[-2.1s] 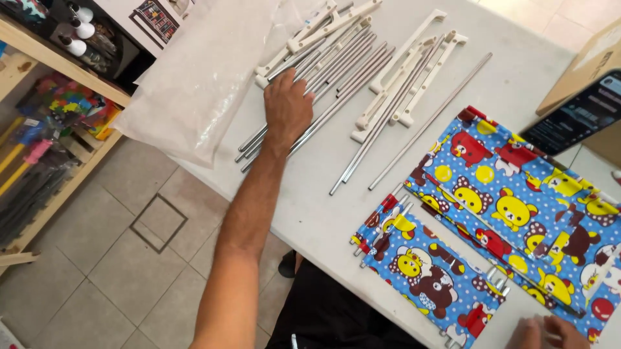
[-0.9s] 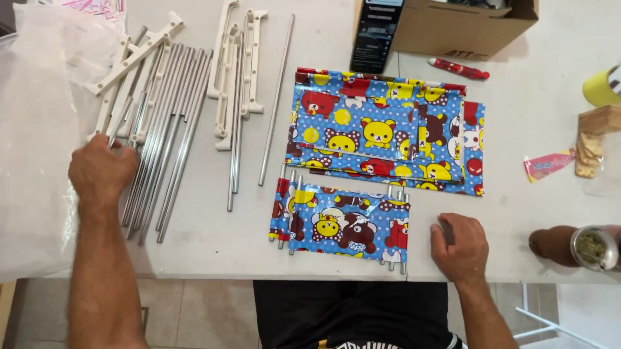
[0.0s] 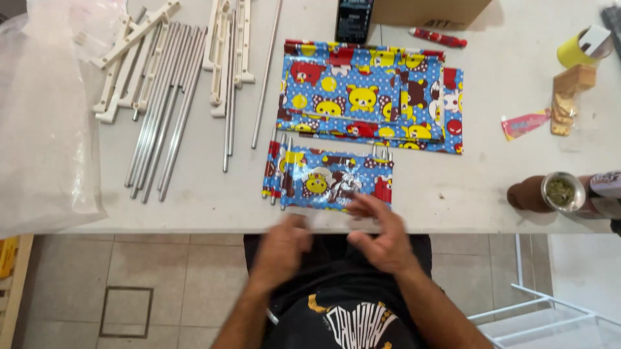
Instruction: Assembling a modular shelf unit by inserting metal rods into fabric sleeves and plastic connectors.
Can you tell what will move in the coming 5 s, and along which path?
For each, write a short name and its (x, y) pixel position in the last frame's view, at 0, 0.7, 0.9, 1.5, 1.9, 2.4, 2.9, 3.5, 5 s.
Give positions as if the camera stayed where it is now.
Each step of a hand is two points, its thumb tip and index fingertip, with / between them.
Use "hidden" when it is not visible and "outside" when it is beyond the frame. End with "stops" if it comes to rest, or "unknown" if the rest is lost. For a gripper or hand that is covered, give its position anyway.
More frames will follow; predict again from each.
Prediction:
small blue bear-print fabric sleeve: (344, 89) (344, 89) (344, 89) (344, 89) (339, 94) (361, 226) (367, 260) (354, 233) (351, 241)
short metal rod: (214, 132) (440, 190) (438, 190) (437, 192) (438, 192) (436, 211) (383, 233) (391, 209) (385, 227)
short metal rod: (225, 134) (447, 188) (445, 185) (445, 190) (446, 191) (450, 205) (399, 241) (434, 220) (417, 231)
left hand: (298, 226)/(307, 239) (274, 132)/(266, 120) (321, 124)/(323, 111) (384, 127)/(390, 114) (380, 107)/(380, 108) (310, 207)/(318, 204) (362, 226)/(370, 216) (349, 221)/(338, 196) (365, 226)/(354, 216)
right hand: (346, 234)/(357, 195) (428, 191)/(425, 186) (426, 190)/(422, 185) (425, 190)/(422, 187) (425, 192)/(422, 188) (418, 222)/(407, 205) (368, 237)/(378, 245) (406, 221)/(408, 212) (401, 230)/(400, 228)

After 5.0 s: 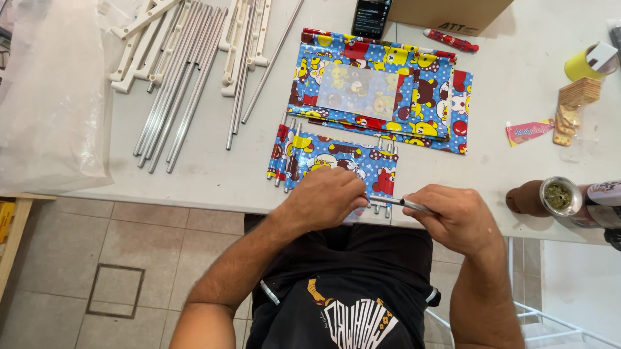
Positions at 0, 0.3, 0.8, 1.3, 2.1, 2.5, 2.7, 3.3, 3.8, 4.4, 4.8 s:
small blue bear-print fabric sleeve: (353, 214) (372, 217) (367, 214) (369, 211) (336, 190) (336, 152) (346, 162) (347, 175) (340, 170) stops
short metal rod: (388, 201) (379, 201) (363, 201) (364, 204) (347, 242) (336, 197) (337, 203) stops
short metal rod: (419, 207) (396, 203) (403, 197) (410, 203) (421, 222) (397, 175) (409, 146) (398, 138) (410, 125) (401, 128) (392, 131)
left hand: (369, 201)/(359, 191) (377, 207)/(369, 199) (365, 202)/(359, 197) (359, 212)/(362, 200) (314, 160)/(322, 150) (329, 109)/(330, 94) (348, 131)/(356, 119) (365, 131)/(368, 132) (371, 133)/(361, 119) (351, 144)/(365, 121) (349, 143)/(361, 124)
right hand: (404, 205)/(403, 204) (381, 208)/(381, 203) (388, 200)/(385, 197) (388, 207)/(387, 202) (384, 228)/(381, 220) (374, 181)/(384, 171) (378, 151)/(385, 141) (375, 145)/(375, 139) (409, 132)/(392, 139) (410, 133)/(396, 133) (396, 134)/(389, 125)

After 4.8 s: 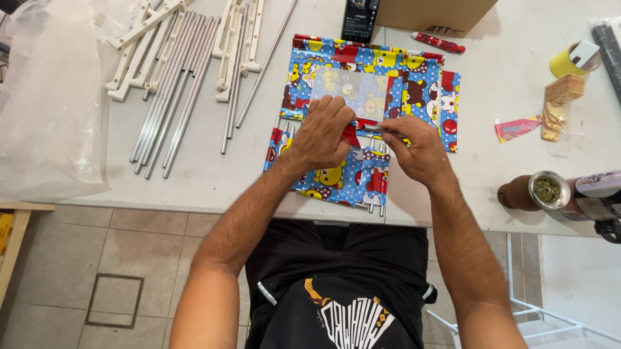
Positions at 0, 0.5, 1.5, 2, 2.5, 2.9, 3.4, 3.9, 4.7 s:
small blue bear-print fabric sleeve: (333, 173) (332, 173) (333, 169) (334, 173) (337, 178) (335, 159) (343, 169) (331, 172) (327, 170)
short metal rod: (327, 199) (327, 199) (327, 199) (327, 199) (327, 199) (326, 191) (395, 175) (377, 177) (375, 175)
short metal rod: (381, 130) (372, 127) (370, 125) (371, 128) (353, 118) (341, 107) (286, 153) (283, 159) (277, 156)
left hand: (341, 144)/(352, 124) (341, 144)/(352, 125) (363, 127)/(355, 125) (373, 134)/(364, 130) (381, 139)/(374, 135) (354, 111)/(349, 108) (301, 128)/(295, 112) (289, 137)/(280, 122) (263, 160)/(253, 150)
right hand: (386, 133)/(379, 125) (381, 129)/(373, 123) (383, 131)/(378, 127) (375, 135)/(375, 123) (386, 120)/(380, 100) (353, 185)/(356, 172) (392, 153)/(405, 135) (393, 161)/(403, 149) (505, 188)/(565, 176)

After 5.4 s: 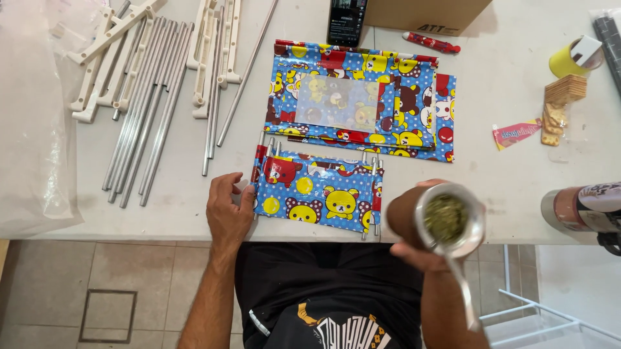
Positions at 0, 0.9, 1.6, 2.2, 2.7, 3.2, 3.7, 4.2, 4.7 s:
brown mate cup with metal straw: (437, 219) (407, 278) (460, 207) (524, 190) (515, 189) stops
pair of long metal rods: (167, 117) (167, 117) (167, 117) (167, 117) (167, 117) (167, 117) (167, 117) (185, 85) (186, 123)
left hand: (250, 185)/(242, 175) (252, 185)/(241, 173) (249, 186)/(241, 175) (251, 187)/(242, 175) (232, 159)/(222, 146) (180, 132)/(169, 121) (162, 92)/(170, 88) (175, 76)/(172, 70) (176, 96)/(165, 97)
right hand: (402, 232)/(463, 190) (355, 315)/(414, 226) (421, 224)/(465, 179) (492, 192)/(526, 187) (425, 208)/(445, 209) (421, 205)/(436, 207) (421, 204)/(435, 207) (423, 205)/(432, 203) (417, 208)/(424, 209)

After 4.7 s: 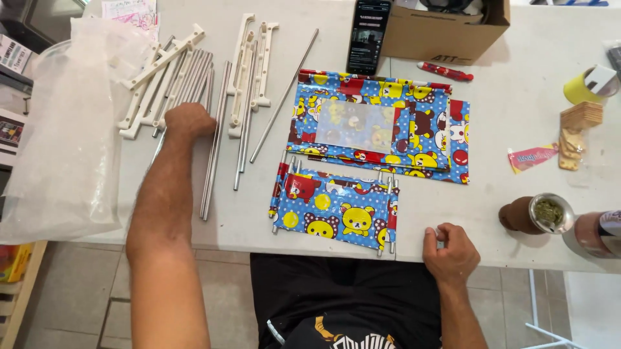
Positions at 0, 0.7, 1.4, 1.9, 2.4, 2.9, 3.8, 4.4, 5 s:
small bear-print fabric sleeve with white backing: (356, 126) (356, 126) (356, 126) (362, 123) (357, 253) (369, 266) (347, 251) (359, 268) (353, 229)
short metal rod: (198, 87) (366, 210) (430, 204) (440, 207) (413, 272) (365, 286) (379, 254) (382, 256) (353, 189)
short metal rod: (207, 89) (380, 213) (453, 213) (457, 218) (423, 273) (377, 286) (401, 257) (392, 250) (409, 223)
left hand: (209, 120)/(199, 121) (340, 240)/(339, 238) (406, 157)/(402, 135) (394, 141)/(392, 140) (317, 236)/(323, 233) (367, 268)/(364, 245) (346, 280)/(349, 228) (368, 251)/(358, 241) (347, 196)/(359, 187)
right hand: (432, 230)/(439, 232) (361, 241)/(359, 215) (437, 224)/(427, 221) (440, 225)/(432, 223) (386, 285)/(392, 250) (369, 277)/(376, 268) (405, 259)/(405, 254) (396, 252)/(401, 250) (393, 241)/(384, 253)

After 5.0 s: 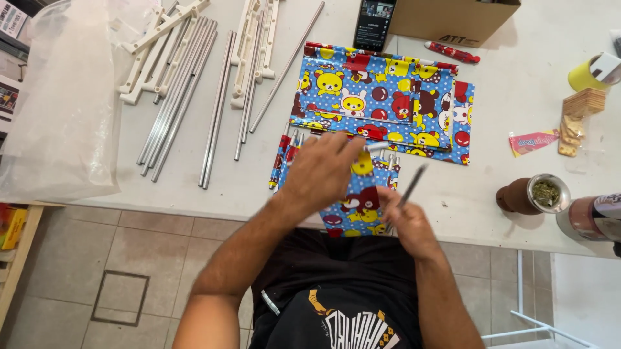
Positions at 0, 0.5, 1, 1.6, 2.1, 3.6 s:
small bear-print fabric sleeve with white backing: (354, 194) (355, 180) (345, 157) (347, 150) (347, 151) (359, 157)
short metal rod: (357, 150) (349, 123) stops
short metal rod: (410, 189) (375, 178) (378, 171) (384, 190) (384, 195) (369, 203)
left hand: (351, 159)/(363, 151) (353, 173)/(356, 163) (345, 203)/(347, 196) (341, 189)/(344, 184) (342, 190)/(346, 185) (378, 171)/(379, 164)
right hand: (393, 208)/(383, 220) (370, 195)/(359, 193) (373, 188)/(363, 174) (394, 206)/(391, 194) (399, 209)/(392, 202) (381, 197)/(395, 175)

